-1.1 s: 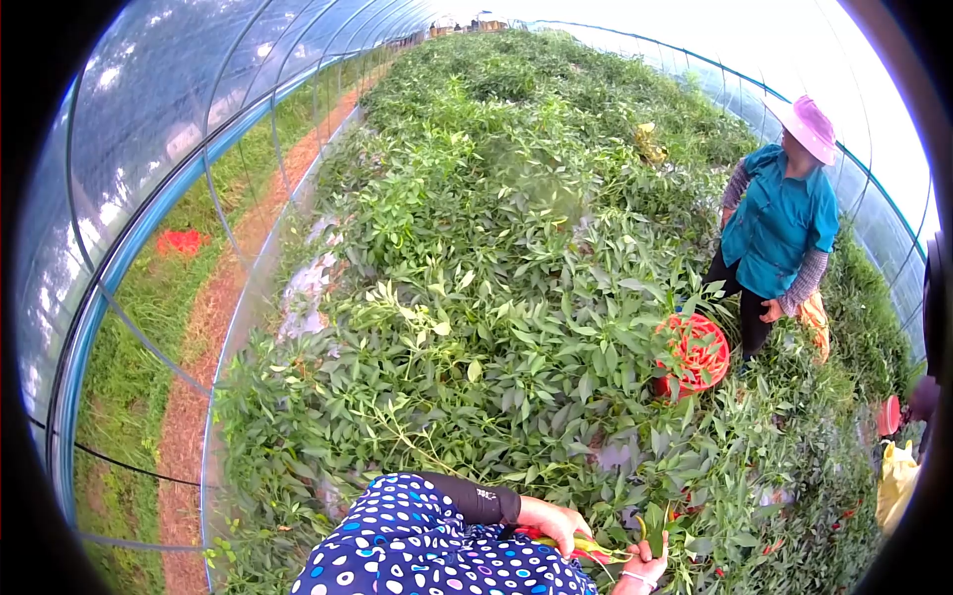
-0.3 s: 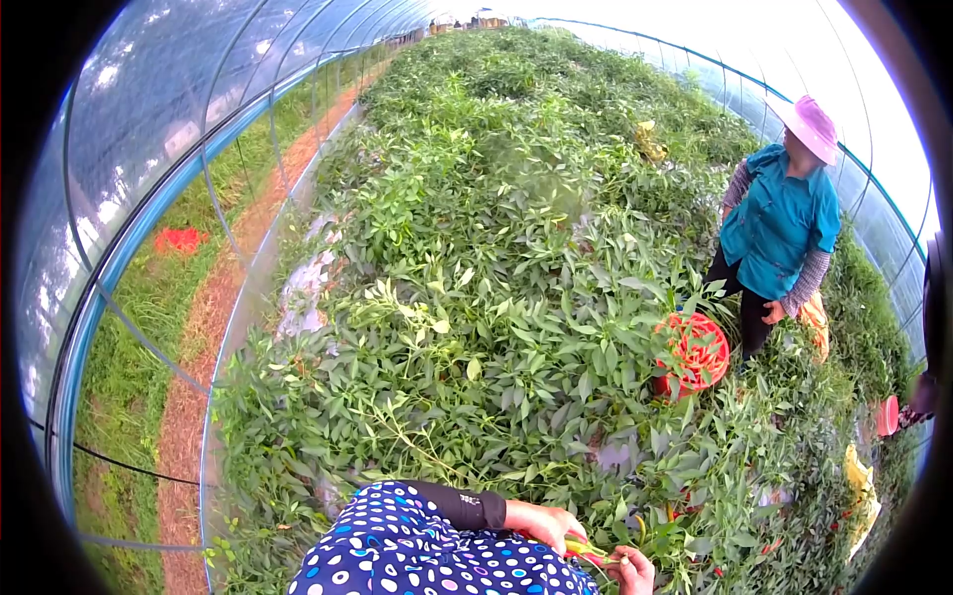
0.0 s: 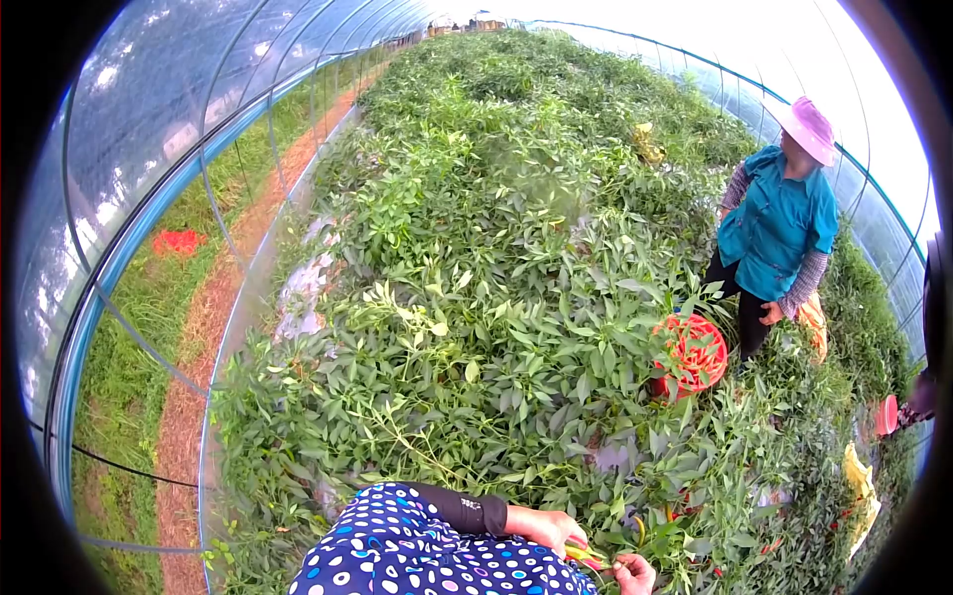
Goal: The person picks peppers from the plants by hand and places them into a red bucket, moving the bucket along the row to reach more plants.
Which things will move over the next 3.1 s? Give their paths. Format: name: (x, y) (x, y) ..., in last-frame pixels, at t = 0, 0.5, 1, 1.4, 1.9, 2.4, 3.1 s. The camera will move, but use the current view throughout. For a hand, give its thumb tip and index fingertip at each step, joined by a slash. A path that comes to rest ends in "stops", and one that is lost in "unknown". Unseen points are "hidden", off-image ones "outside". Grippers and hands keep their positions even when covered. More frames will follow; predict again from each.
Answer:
bunch of red and green peppers: (584, 555) (581, 545) (633, 524) (634, 547) (628, 557) (637, 580) outside
left hand: (558, 560)/(584, 546) (560, 553)/(586, 534) (611, 545)/(636, 503) (608, 563)/(642, 518) (606, 574)/(645, 534) (596, 552)/(612, 528) (575, 538)/(583, 526)
right hand: (619, 566)/(620, 559) (654, 561)/(654, 555) (632, 521)/(628, 508) (643, 532)/(634, 522) (653, 543)/(644, 532) (672, 575)/(668, 567) outside

